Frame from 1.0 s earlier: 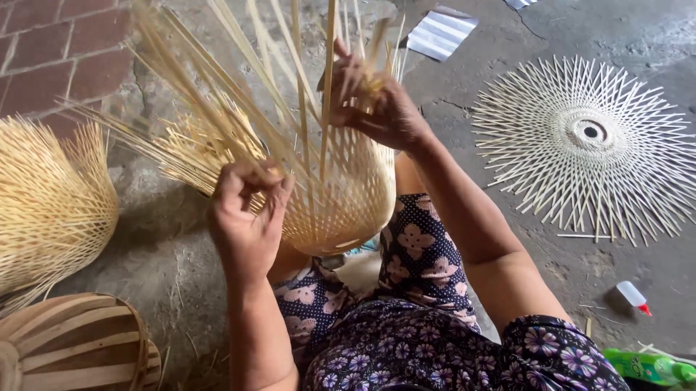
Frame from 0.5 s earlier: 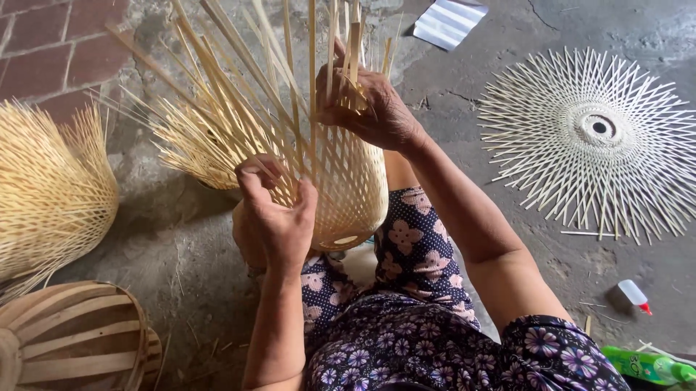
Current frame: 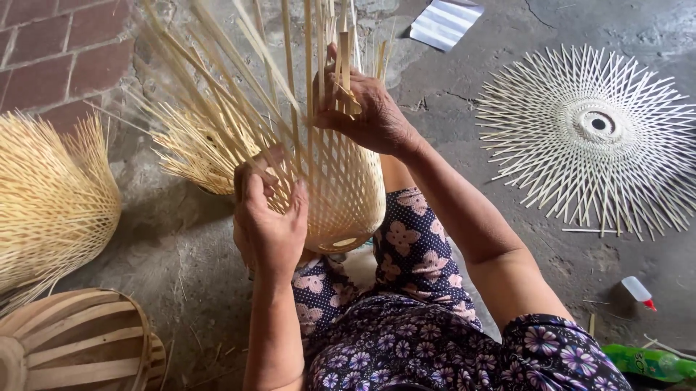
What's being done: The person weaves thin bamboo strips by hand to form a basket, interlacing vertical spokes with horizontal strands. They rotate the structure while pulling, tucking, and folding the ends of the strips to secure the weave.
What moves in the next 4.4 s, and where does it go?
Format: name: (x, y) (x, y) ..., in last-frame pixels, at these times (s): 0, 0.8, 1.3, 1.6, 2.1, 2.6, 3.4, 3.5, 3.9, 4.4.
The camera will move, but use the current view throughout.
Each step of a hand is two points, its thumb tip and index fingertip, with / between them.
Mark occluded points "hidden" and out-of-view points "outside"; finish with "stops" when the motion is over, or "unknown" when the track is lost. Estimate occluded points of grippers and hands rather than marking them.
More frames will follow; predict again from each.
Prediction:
left hand: (305, 179)/(279, 157) (312, 182)/(275, 162) (304, 186)/(263, 157) (303, 185)/(294, 177) (320, 185)/(310, 177) (313, 174)/(299, 171) (301, 179)/(299, 182) (306, 176)/(302, 181) (309, 178)/(300, 181) (294, 178)/(279, 187)
right hand: (314, 121)/(327, 112) (308, 126)/(317, 115) (310, 130)/(317, 113) (312, 138)/(307, 115) (289, 152)/(329, 127) (323, 161)/(323, 145) (305, 129)/(299, 94) (300, 141)/(301, 121) (296, 152)/(308, 132) (298, 116)/(311, 117)

